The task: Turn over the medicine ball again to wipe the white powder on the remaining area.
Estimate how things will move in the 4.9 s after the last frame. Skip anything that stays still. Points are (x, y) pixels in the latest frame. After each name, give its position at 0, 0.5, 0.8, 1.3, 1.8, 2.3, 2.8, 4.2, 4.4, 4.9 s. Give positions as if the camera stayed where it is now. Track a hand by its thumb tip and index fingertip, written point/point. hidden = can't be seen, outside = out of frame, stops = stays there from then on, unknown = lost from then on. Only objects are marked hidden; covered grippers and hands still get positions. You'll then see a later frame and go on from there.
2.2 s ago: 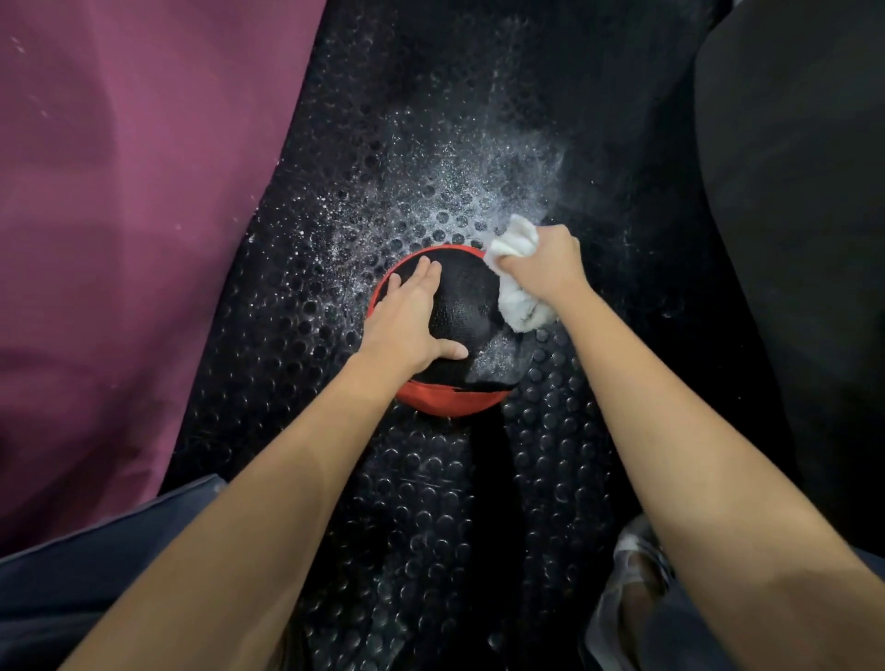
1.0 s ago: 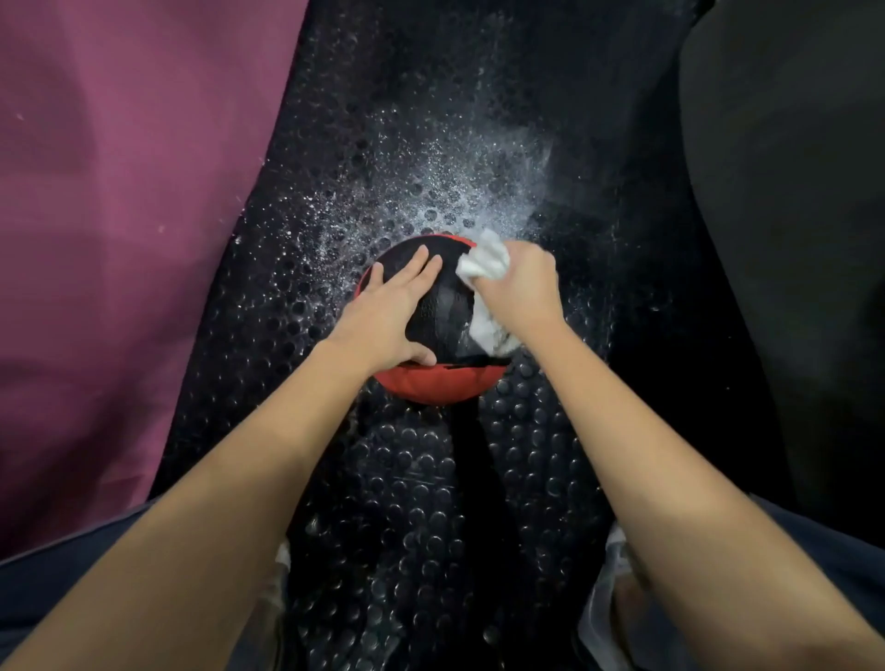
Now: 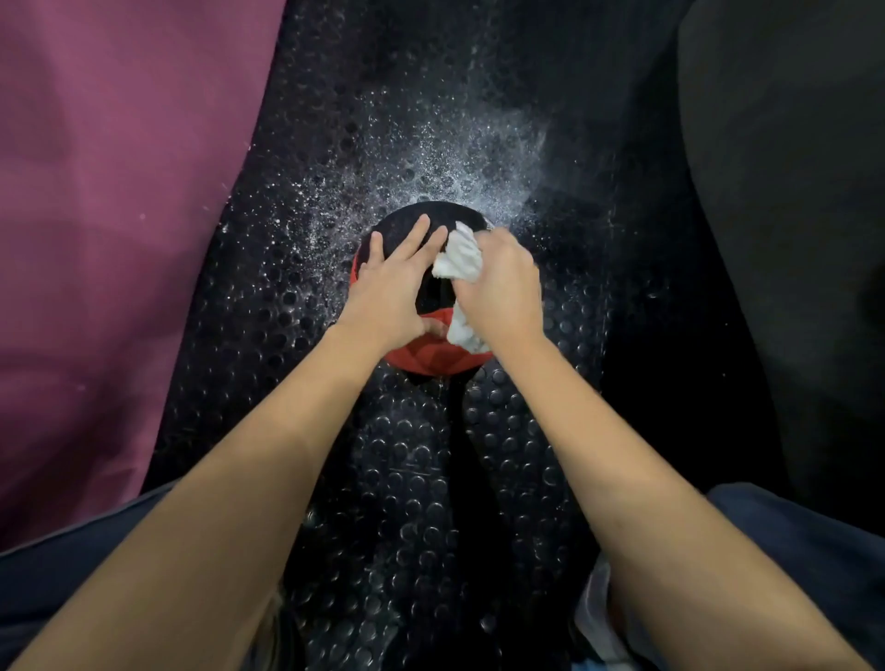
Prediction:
red and black medicine ball: (437, 288) (430, 287) (428, 290) (425, 292) (421, 301) (412, 305) (420, 300) (426, 293) (424, 292) (414, 294)
white cloth: (463, 281) (457, 315) (463, 308) (462, 311) (434, 323) (483, 257) (489, 280) (494, 296) (478, 325) (469, 329)
left hand: (444, 326)/(436, 220) (440, 328)/(421, 218) (433, 337)/(417, 223) (417, 335)/(420, 227) (394, 237)/(390, 215) (392, 254)/(392, 229) (409, 252)/(408, 227) (421, 236)/(419, 216) (410, 230)/(408, 212) (426, 235)/(400, 213)
right hand: (469, 259)/(472, 270) (458, 299)/(461, 307) (461, 289)/(468, 295) (455, 288)/(475, 303) (431, 303)/(444, 311) (471, 243)/(476, 236) (486, 264)/(496, 269) (494, 274)/(498, 286) (478, 298)/(483, 308) (460, 299)/(475, 304)

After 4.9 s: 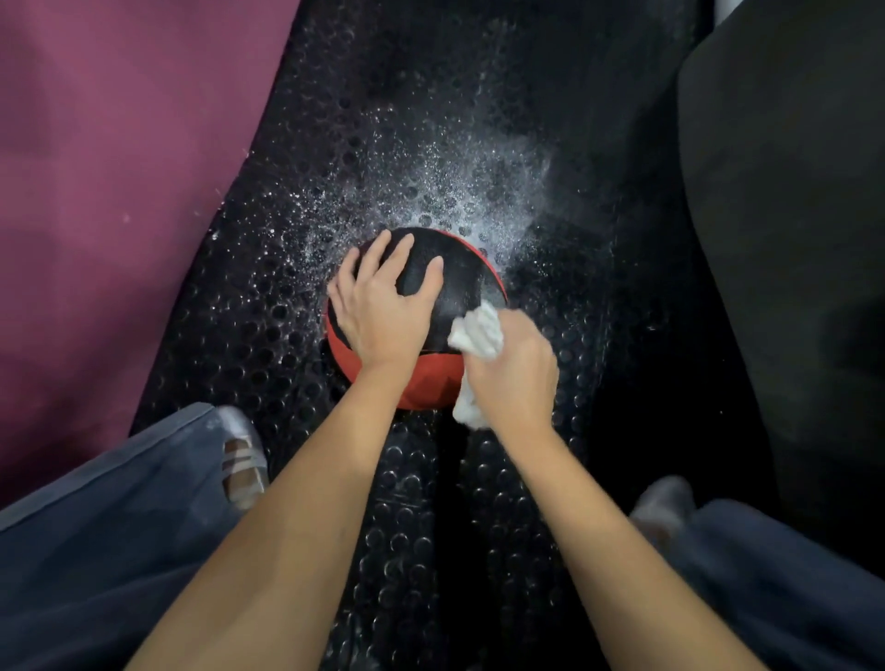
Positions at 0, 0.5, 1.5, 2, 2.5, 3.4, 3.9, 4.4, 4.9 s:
white cloth: (476, 358) (479, 319) (475, 319) (485, 271) (498, 267) (496, 291) (489, 306) (477, 290) (480, 301)
left hand: (433, 256)/(407, 232) (432, 261)/(407, 236) (411, 253)/(411, 238) (421, 260)/(419, 243) (418, 254)/(418, 241) (444, 405)/(427, 264) (444, 410)/(425, 267) (441, 417)/(420, 279) (439, 413)/(417, 273)
right hand: (468, 326)/(483, 332) (477, 293)/(489, 304) (466, 291)/(481, 307) (475, 245)/(492, 259) (473, 241)/(495, 247) (486, 264)/(498, 272) (482, 281)/(493, 287) (457, 265)/(482, 271) (461, 277)/(485, 286)

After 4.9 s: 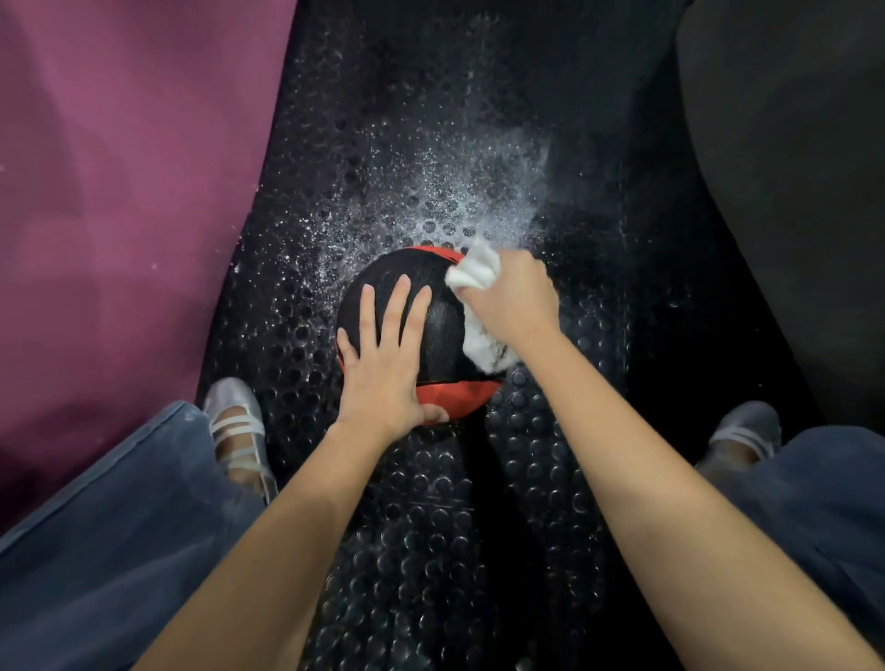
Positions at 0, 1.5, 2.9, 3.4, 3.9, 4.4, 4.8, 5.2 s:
red and black medicine ball: (425, 335) (424, 319) (422, 317) (427, 319) (426, 318) (423, 334) (442, 342) (444, 344)
white cloth: (480, 302) (479, 339) (488, 350) (506, 312) (509, 296) (510, 332) (501, 297) (505, 288)
left hand: (454, 415)/(417, 283) (459, 383)/(418, 266) (465, 378)/(419, 264) (474, 393)/(433, 272) (482, 386)/(446, 265) (451, 385)/(346, 307) (487, 408)/(384, 321) (488, 412)/(390, 323)
right hand: (459, 281)/(483, 287) (475, 312)/(480, 316) (481, 323)/(490, 330) (497, 282)/(507, 294) (490, 272)/(507, 282) (490, 308)/(517, 297) (484, 276)/(501, 273) (493, 269)/(506, 269)

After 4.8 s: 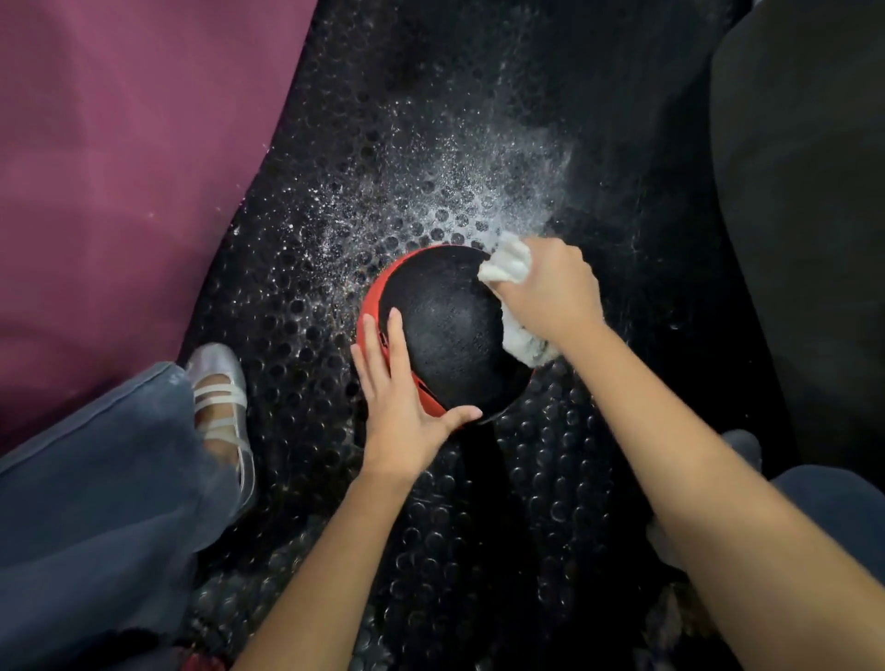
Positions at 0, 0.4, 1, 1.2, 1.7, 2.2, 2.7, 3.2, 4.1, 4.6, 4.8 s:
red and black medicine ball: (448, 335) (451, 337) (467, 335) (476, 333) (474, 334) (479, 333) (482, 326) (480, 316) (458, 304) (439, 280) (444, 279)
white cloth: (514, 296) (520, 288) (518, 285) (520, 285) (545, 272) (514, 275) (529, 253) (506, 296) (520, 255) (527, 286) (483, 275)
left hand: (485, 408)/(392, 306) (486, 412)/(398, 309) (509, 409)/(438, 296) (521, 408)/(454, 289) (509, 415)/(454, 296) (508, 413)/(458, 293) (513, 396)/(464, 270) (520, 377)/(452, 257) (471, 368)/(469, 227) (454, 333)/(443, 201) (451, 326)/(429, 201)
right hand: (500, 273)/(517, 272) (510, 267)/(524, 268) (496, 262)/(514, 260) (504, 262)/(522, 262) (513, 248)/(538, 244) (494, 254)/(515, 249) (496, 230)/(522, 229) (500, 269)/(512, 279) (496, 223)/(515, 224) (522, 262)/(535, 265) (486, 258)/(491, 252)

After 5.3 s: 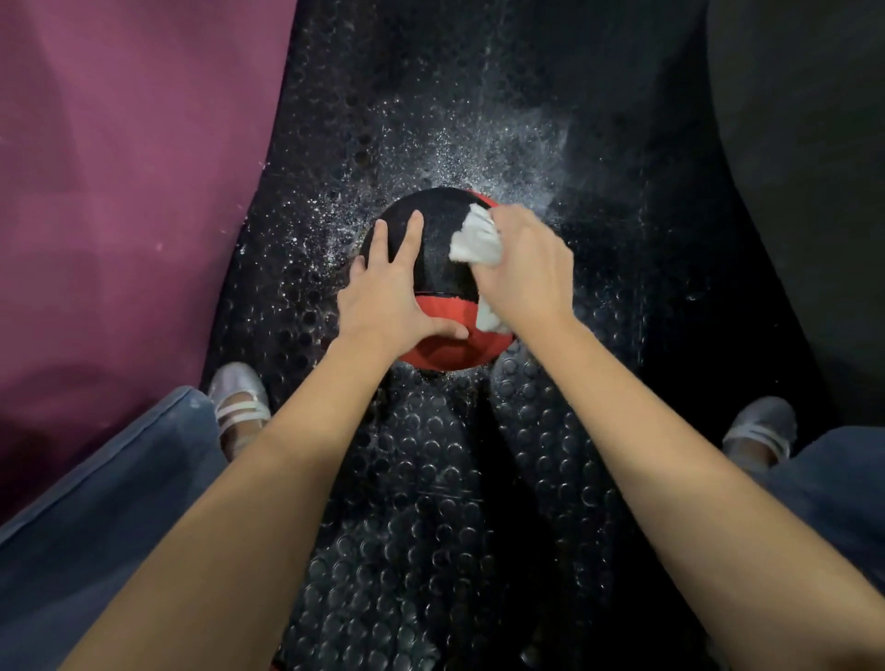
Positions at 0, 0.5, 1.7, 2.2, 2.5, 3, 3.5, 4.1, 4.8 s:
red and black medicine ball: (448, 279) (443, 278) (441, 275) (426, 276) (421, 273) (421, 277) (420, 279) stops
white cloth: (480, 260) (496, 256) (488, 305) (493, 267) (482, 256) (472, 303) (434, 217) (402, 186) (428, 211)
left hand: (463, 335)/(416, 209) (456, 332)/(427, 196) (454, 336)/(425, 204) (437, 339)/(390, 208) (440, 331)/(410, 205) (436, 340)/(384, 212) (440, 346)/(392, 218) (442, 349)/(396, 219) (438, 341)/(381, 215)
right hand: (483, 239)/(488, 231) (481, 240)/(500, 242) (492, 294)/(499, 290) (500, 243)/(502, 248) (477, 230)/(487, 240) (479, 290)/(478, 284) (439, 197)/(438, 194) (388, 170)/(397, 150) (419, 190)/(436, 188)

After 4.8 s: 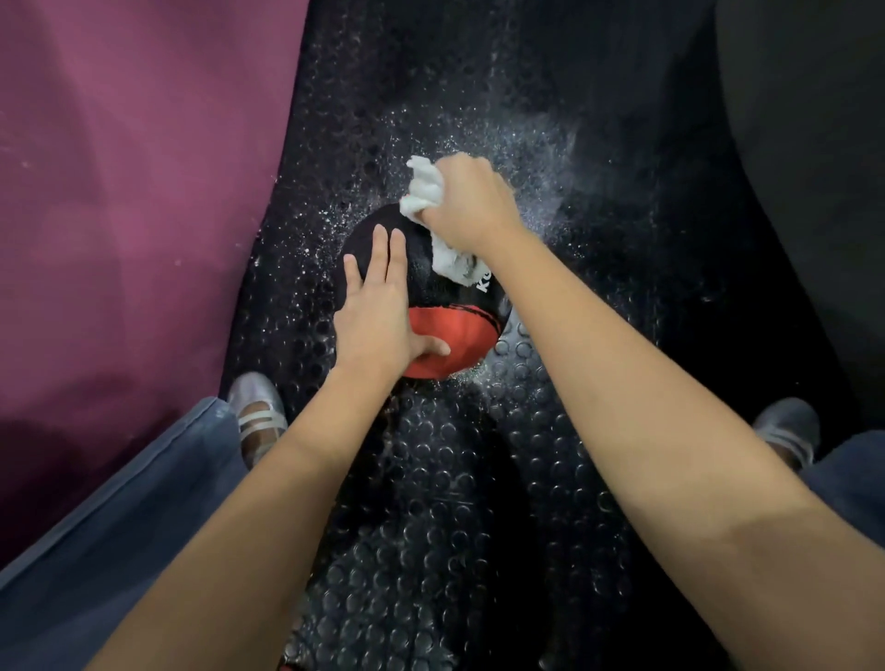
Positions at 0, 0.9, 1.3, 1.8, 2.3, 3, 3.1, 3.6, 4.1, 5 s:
red and black medicine ball: (425, 291) (431, 287) (431, 285) (429, 288) (430, 286) (427, 286) (429, 288) (476, 303) (445, 303) (466, 307)
white cloth: (437, 223) (490, 272) (500, 290) (520, 292) (509, 296) (526, 314) (526, 317) (582, 305) (551, 297) (509, 287)
left hand: (449, 351)/(391, 228) (446, 351)/(392, 225) (450, 344)/(394, 221) (449, 350)/(392, 226) (455, 344)/(392, 220) (349, 219)/(362, 252) (354, 224)/(362, 252) (391, 262)/(399, 266) (469, 350)/(394, 234) (508, 351)/(439, 239)
right hand: (427, 203)/(444, 201) (494, 254)/(496, 248) (502, 271)/(506, 269) (515, 265)/(525, 270) (504, 277)/(510, 275) (528, 289)/(493, 289) (522, 287)/(498, 287) (594, 272)/(578, 292) (545, 267)/(557, 260) (525, 275)/(514, 256)

